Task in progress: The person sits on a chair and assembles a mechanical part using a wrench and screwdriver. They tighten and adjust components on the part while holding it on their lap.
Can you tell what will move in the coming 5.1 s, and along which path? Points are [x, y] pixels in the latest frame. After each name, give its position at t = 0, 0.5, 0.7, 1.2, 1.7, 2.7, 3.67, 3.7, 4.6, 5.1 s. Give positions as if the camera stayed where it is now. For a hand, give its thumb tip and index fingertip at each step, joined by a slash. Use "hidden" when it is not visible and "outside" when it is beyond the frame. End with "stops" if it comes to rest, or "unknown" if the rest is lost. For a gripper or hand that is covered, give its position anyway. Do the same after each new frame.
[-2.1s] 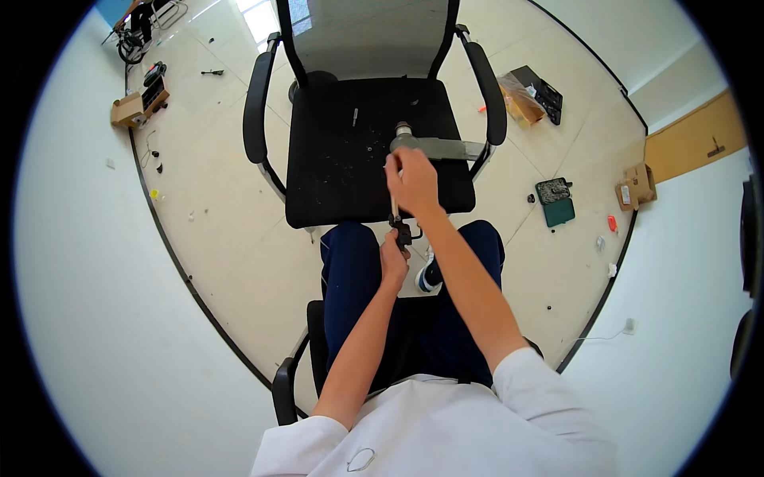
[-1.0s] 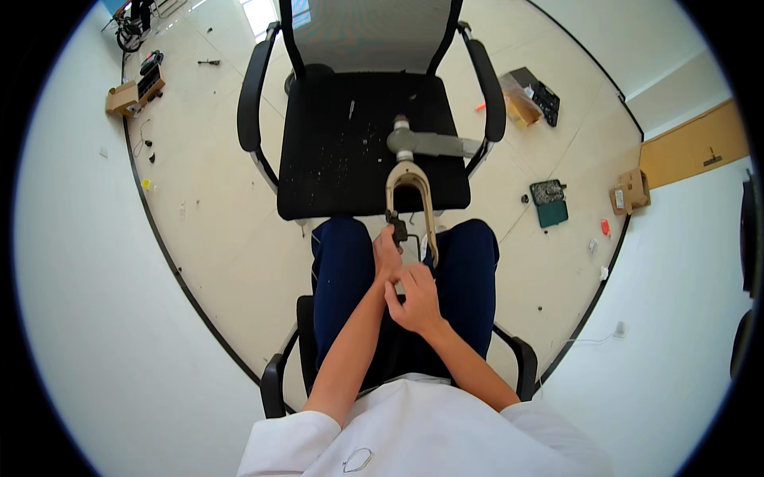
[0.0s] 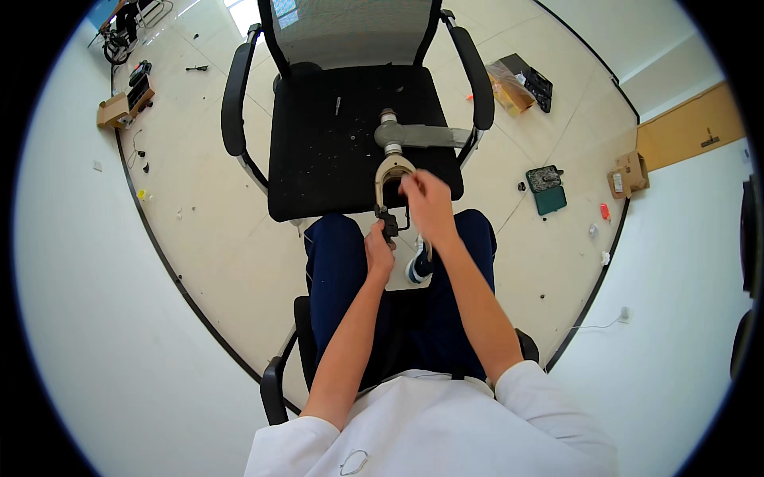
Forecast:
beige bicycle fork with gray frame tube and brake caliper: [395, 166] [397, 165] [396, 164] [394, 167] [388, 181] stops
black hex key: [407, 218] [406, 233] [406, 215] [405, 215] [404, 212] [401, 217] [408, 252] [408, 251] [404, 243] [410, 255]
left hand: [378, 220]/[388, 232] [376, 219]/[390, 234] [375, 219]/[391, 231] [373, 220]/[391, 230] [378, 241]/[395, 247] [376, 235]/[390, 248] stops
right hand: [406, 183]/[405, 188] [398, 239]/[396, 227] [398, 227]/[392, 212] [403, 219]/[389, 215] [405, 228]/[394, 224] [408, 229]/[404, 221] [411, 265]/[408, 255] [411, 266]/[410, 255] [406, 240]/[397, 238] [409, 273]/[407, 281]

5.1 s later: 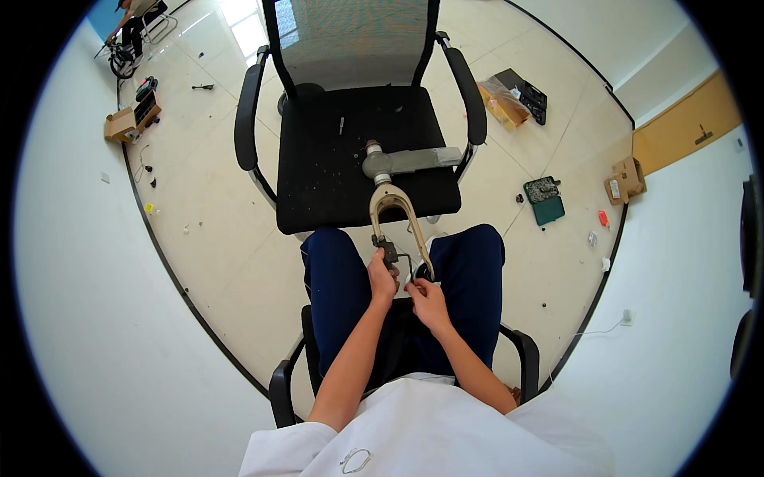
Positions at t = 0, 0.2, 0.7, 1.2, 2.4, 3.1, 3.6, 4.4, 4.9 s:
black hex key: [411, 265] [410, 265] [408, 253] hidden [406, 267] [408, 246] [404, 256] [406, 244] [406, 247]
right hand: [411, 282]/[409, 290] [410, 289]/[418, 297] [396, 209]/[402, 207] [405, 256]/[406, 250] [405, 289]/[406, 289] [396, 217]/[400, 211] [407, 264]/[414, 257] [395, 221]/[395, 227] [390, 211]/[395, 221]

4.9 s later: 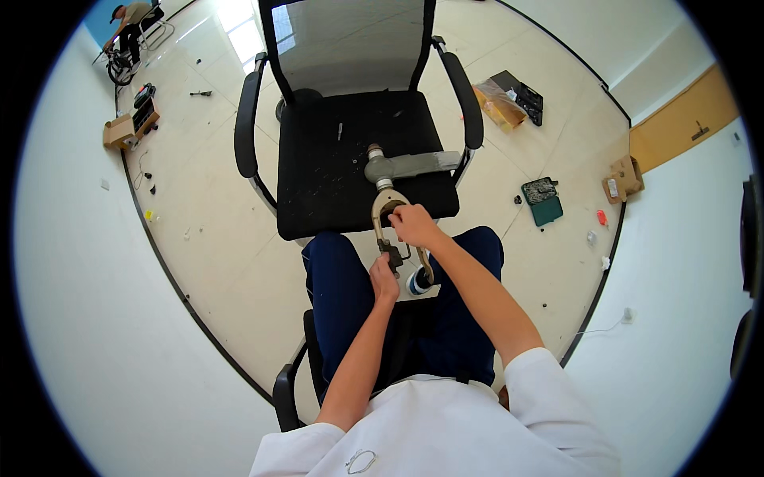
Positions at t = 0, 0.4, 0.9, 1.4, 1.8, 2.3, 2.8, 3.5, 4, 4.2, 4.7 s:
right hand: [391, 215]/[396, 225] [411, 231]/[403, 220] [401, 236]/[402, 228] [382, 207]/[384, 213] [379, 213]/[387, 218] [397, 315]/[394, 297] [399, 241]/[392, 243] [395, 305]/[403, 277] [401, 239]/[392, 249] [402, 248]/[391, 256] [406, 288]/[397, 286]

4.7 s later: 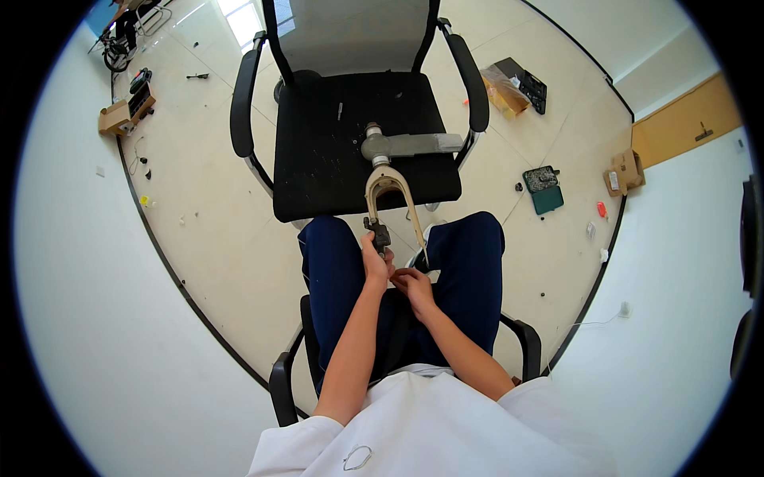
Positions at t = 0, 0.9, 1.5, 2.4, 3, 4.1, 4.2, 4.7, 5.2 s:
beige bicycle fork with gray frame tube and brake caliper: [384, 176] [380, 219] [398, 235] [366, 174] [369, 181] stops
black hex key: [407, 215] hidden hidden [436, 228] [384, 232] [401, 229] [396, 228] [395, 229] [401, 248]
left hand: [368, 232]/[384, 248] [365, 268]/[386, 276] [376, 272]/[388, 277] [335, 225]/[365, 239] [340, 231]/[367, 245] [355, 222]/[354, 238] [362, 225]/[358, 239] [357, 228]/[364, 242] [360, 229]/[365, 241]
right hand: [404, 272]/[395, 270] [407, 253]/[409, 251] [410, 253]/[414, 253] [423, 235]/[420, 235] [400, 234]/[398, 231] [416, 234]/[413, 232] [411, 233]/[409, 231] [405, 234]/[405, 234] [412, 252]/[411, 249]

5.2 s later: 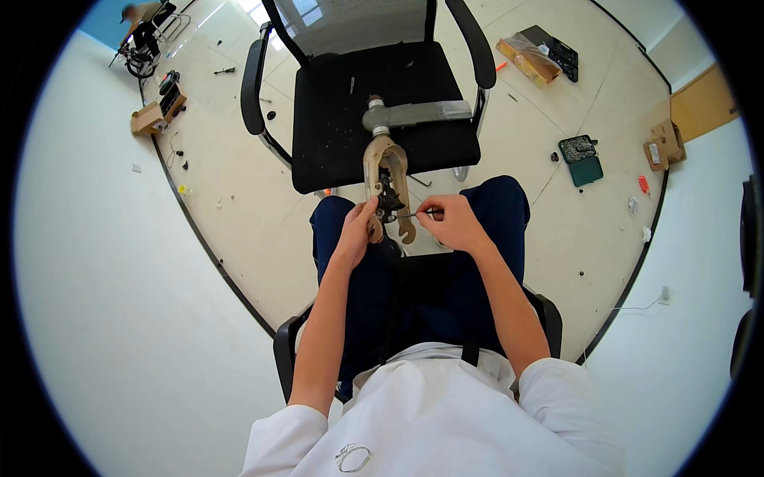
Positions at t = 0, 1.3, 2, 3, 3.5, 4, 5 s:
black hex key: [414, 215] [419, 202] [434, 203] [434, 209] [466, 182] [453, 186] [437, 181]
left hand: [372, 196]/[380, 209] [383, 199]/[392, 205] [404, 209]/[406, 213] [415, 215]/[412, 216] [413, 216]/[410, 216] [410, 216]/[404, 222] [414, 214]/[411, 219]
right hand: [422, 218]/[423, 215] [429, 205]/[431, 202] [443, 202]/[444, 201] [449, 214]/[447, 207] [478, 193]/[466, 192] [448, 192]/[442, 203] [435, 187]/[430, 196]

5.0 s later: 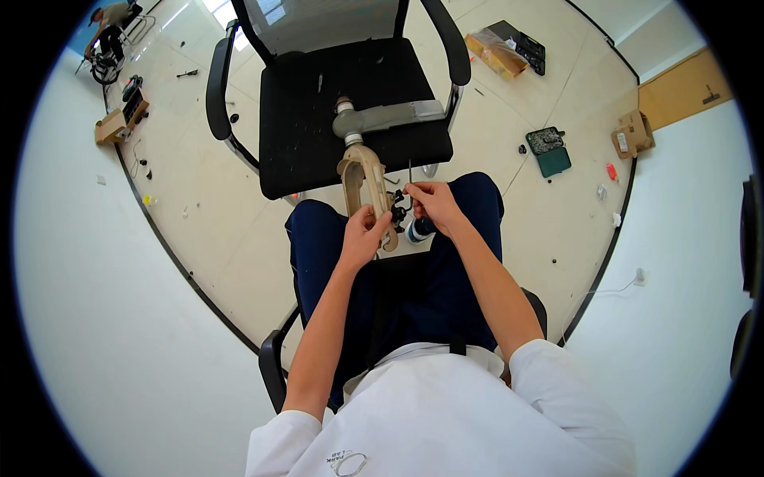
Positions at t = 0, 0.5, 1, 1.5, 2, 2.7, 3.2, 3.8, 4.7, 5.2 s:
beige bicycle fork with gray frame tube and brake caliper: [359, 159] [343, 144] [345, 142] [348, 136] [359, 135] [346, 136] [347, 135] [345, 140] stops
black hex key: [411, 180] [383, 184] [383, 185] [390, 196] hidden hidden [384, 200] hidden hidden [387, 207]
left hand: [390, 216]/[386, 220] [371, 206]/[360, 209] [381, 219]/[349, 199] [384, 214]/[356, 198] [393, 217]/[374, 197] [376, 215]/[356, 196] [375, 208]/[357, 195] [373, 201]/[361, 196] [388, 203]/[377, 194] [357, 203]/[369, 199]
right hand: [409, 186]/[404, 195] [380, 186]/[376, 195] [381, 189]/[378, 198] [389, 185]/[382, 182] [408, 193]/[395, 192] [396, 203]/[385, 203] [387, 200]/[382, 224] [387, 201]/[385, 219] [399, 208]/[395, 236] [393, 203]/[392, 234]

